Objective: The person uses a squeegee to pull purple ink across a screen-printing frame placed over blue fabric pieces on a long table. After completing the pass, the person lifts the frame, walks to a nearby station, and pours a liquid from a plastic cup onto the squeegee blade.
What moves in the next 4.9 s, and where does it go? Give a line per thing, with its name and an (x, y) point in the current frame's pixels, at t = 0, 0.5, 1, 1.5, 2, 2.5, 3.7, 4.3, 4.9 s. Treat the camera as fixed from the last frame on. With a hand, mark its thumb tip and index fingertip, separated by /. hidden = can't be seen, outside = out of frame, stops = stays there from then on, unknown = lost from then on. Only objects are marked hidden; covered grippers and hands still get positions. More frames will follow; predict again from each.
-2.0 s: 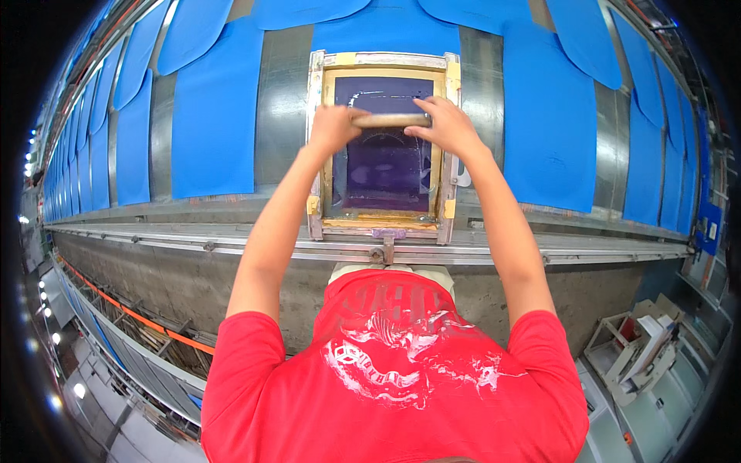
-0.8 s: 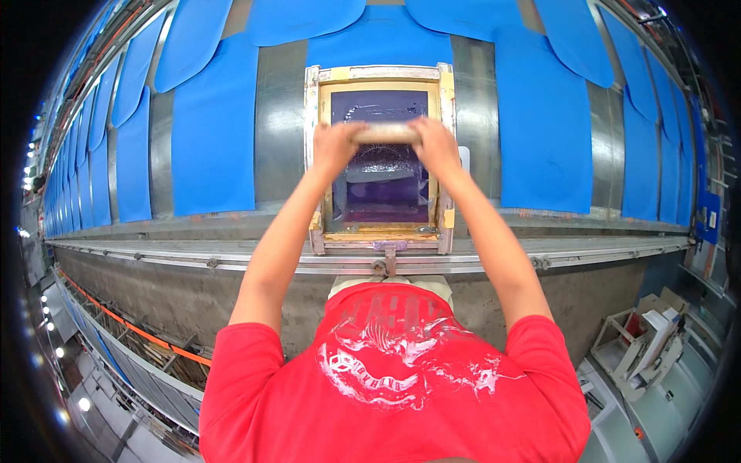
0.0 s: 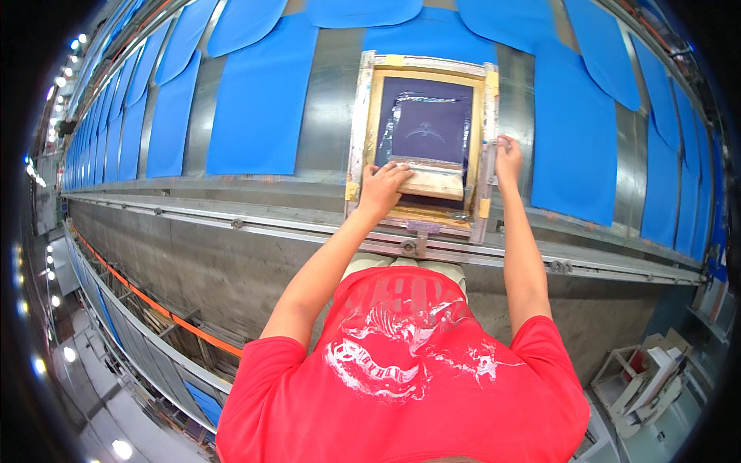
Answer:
wooden squeegee: (428, 182) (303, 173) (256, 195) (262, 108) (263, 127) (260, 162) (228, 173) (181, 175) (185, 151)
screen-printing frame with purple mesh: (424, 144) (286, 131) (260, 140) (264, 140) (264, 140) (264, 140) (225, 135) (184, 144) (184, 150)
left hand: (397, 191)/(410, 172) (280, 189)/(286, 168) (236, 207)/(242, 191) (244, 117)/(252, 108) (243, 133)/(250, 122) (241, 166)/(249, 157) (216, 188)/(216, 169) (170, 188)/(171, 175) (175, 158)/(177, 150)
right hand: (499, 139)/(500, 137) (364, 115)/(368, 115) (317, 125)/(321, 122) (277, 116)/(283, 104) (287, 133)/(282, 116) (281, 170)/(275, 153) (264, 112)/(272, 111) (204, 136)/(207, 134) (193, 138)/(200, 125)

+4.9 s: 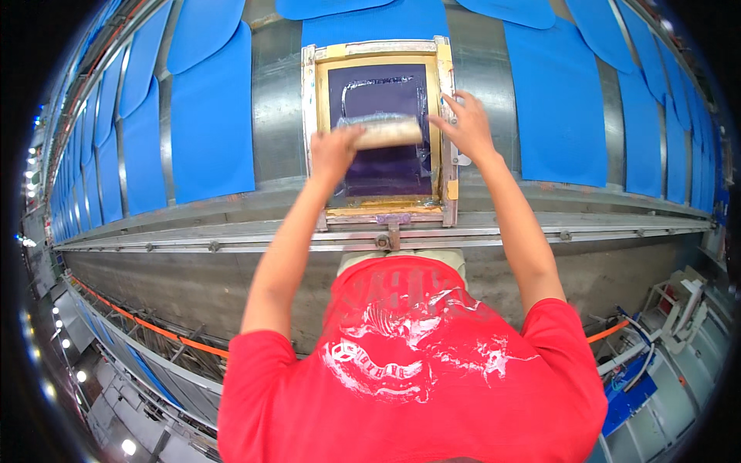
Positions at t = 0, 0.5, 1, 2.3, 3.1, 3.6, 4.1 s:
wooden squeegee: (383, 133) (385, 166) (384, 147) (373, 171) (237, 212) (228, 125) (228, 124)
screen-printing frame with purple mesh: (380, 133) (380, 133) (380, 133) (360, 121) (235, 156) (229, 158) (229, 158)
left hand: (350, 145)/(362, 131) (354, 173)/(369, 159) (352, 155)/(369, 141) (342, 194)/(349, 170) (220, 223)/(223, 209) (212, 141)/(218, 129) (212, 139)/(217, 129)
right hand: (439, 115)/(445, 97) (418, 181)/(410, 157) (421, 159)/(411, 136) (448, 95)/(450, 95) (284, 130)/(290, 127) (246, 133)/(246, 116) (248, 125)/(243, 113)

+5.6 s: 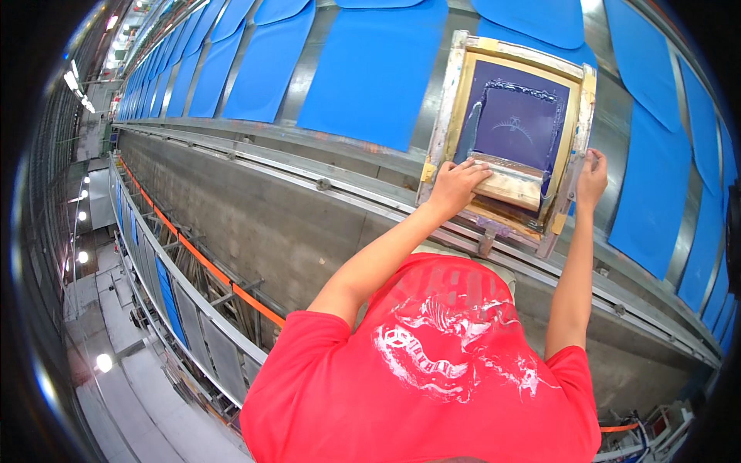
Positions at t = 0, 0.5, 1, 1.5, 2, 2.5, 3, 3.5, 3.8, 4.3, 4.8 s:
wooden squeegee: (506, 184) (388, 149) (390, 134) (391, 133) (400, 117) (402, 87) (395, 142) (388, 149) (381, 147) (370, 154) (386, 116)
screen-printing frame with purple mesh: (511, 138) (392, 105) (394, 109) (394, 109) (394, 109) (394, 109) (394, 109) (385, 107) (381, 105) stops
left hand: (468, 187)/(487, 171) (355, 160)/(368, 143) (362, 135)/(375, 124) (368, 132)/(383, 123) (374, 118)/(387, 111) (377, 91)/(387, 81) (363, 145)/(375, 132) (359, 159)/(369, 140) (353, 155)/(364, 139) (346, 152)/(357, 144) (361, 113)/(373, 104)
right hand: (586, 150)/(586, 150) (472, 114)/(477, 113) (459, 112)/(471, 106) (416, 149)/(416, 129) (424, 131)/(422, 113) (422, 101)/(422, 90) (473, 117)/(479, 114) (465, 100)/(465, 100) (459, 107)/(458, 106) (456, 112)/(464, 112) (410, 129)/(409, 112)

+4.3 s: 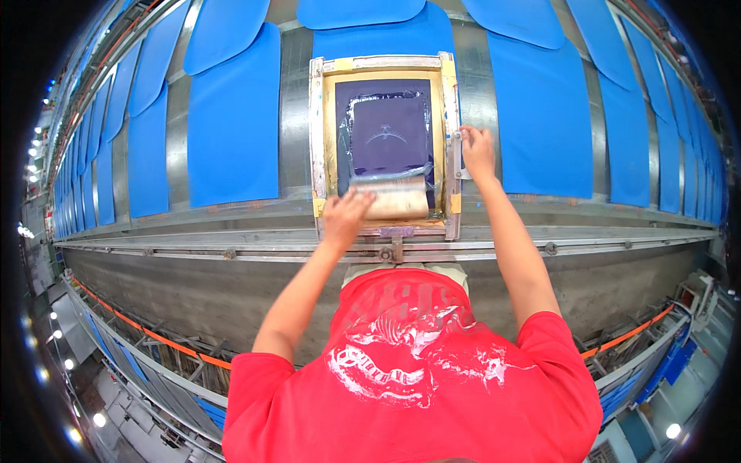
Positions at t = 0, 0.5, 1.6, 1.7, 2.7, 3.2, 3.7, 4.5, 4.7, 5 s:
wooden squeegee: (390, 200) (393, 154) (388, 122) (389, 159) (281, 191) (237, 208) (235, 140) (244, 137) (240, 182) (242, 122)
screen-printing frame with purple mesh: (386, 146) (386, 146) (386, 146) (386, 146) (255, 155) (236, 163) (226, 166) stops
left hand: (360, 207)/(373, 194) (362, 158)/(374, 145) (360, 132)/(370, 116) (359, 165)/(371, 150) (258, 209)/(262, 190) (217, 226)/(220, 209) (219, 152)/(224, 141) (225, 146)/(231, 136) (225, 187)/(231, 177) (225, 135)/(230, 126)
right hand: (461, 131)/(465, 127) (422, 161)/(416, 143) (419, 130)/(411, 113) (421, 164)/(411, 146) (334, 117)/(337, 116) (294, 138)/(296, 135) (246, 135)/(252, 122) (264, 140)/(260, 129) (263, 184)/(254, 169) (263, 129)/(256, 114)

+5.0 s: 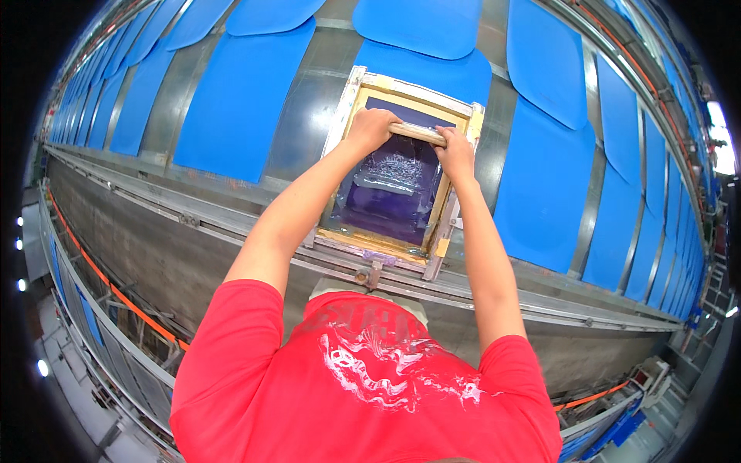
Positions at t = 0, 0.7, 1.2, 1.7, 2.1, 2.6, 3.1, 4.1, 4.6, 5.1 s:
wooden squeegee: (416, 132) (409, 137) (342, 219) (230, 192) (229, 192) (206, 192) (186, 188) (189, 192) (182, 188) (179, 184)
screen-printing frame with purple mesh: (394, 172) (394, 172) (343, 151) (235, 139) (245, 141) (281, 123) stops
left hand: (388, 133)/(398, 127) (377, 140)/(390, 132) (307, 224)/(322, 208) (204, 196)/(217, 181) (203, 195)/(214, 182) (194, 192)/(203, 179) (185, 189)/(194, 177) (190, 192)/(195, 178) (185, 188)/(190, 178) (182, 185)/(189, 176)
right hand: (436, 152)/(436, 134) (467, 179)/(470, 174) (432, 144)/(431, 142) (295, 133)/(298, 132) (287, 142)/(292, 136) (279, 144)/(281, 138) (261, 145)/(270, 138) (264, 151)/(275, 140) (260, 146)/(271, 139) (256, 143)/(265, 136)

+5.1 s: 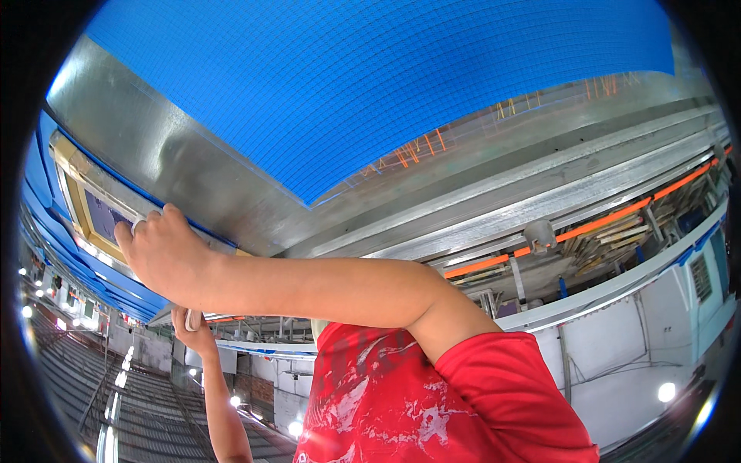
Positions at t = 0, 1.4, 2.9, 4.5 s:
wooden squeegee: (193, 318) (195, 315) (164, 279) (114, 217)
left hand: (195, 312)/(187, 301) (196, 311)/(190, 301) (182, 290)/(174, 284) (133, 233)/(126, 214)
right hand: (146, 259)/(139, 237) (151, 257)/(142, 235) (154, 153)/(150, 134) (114, 230)/(99, 192)

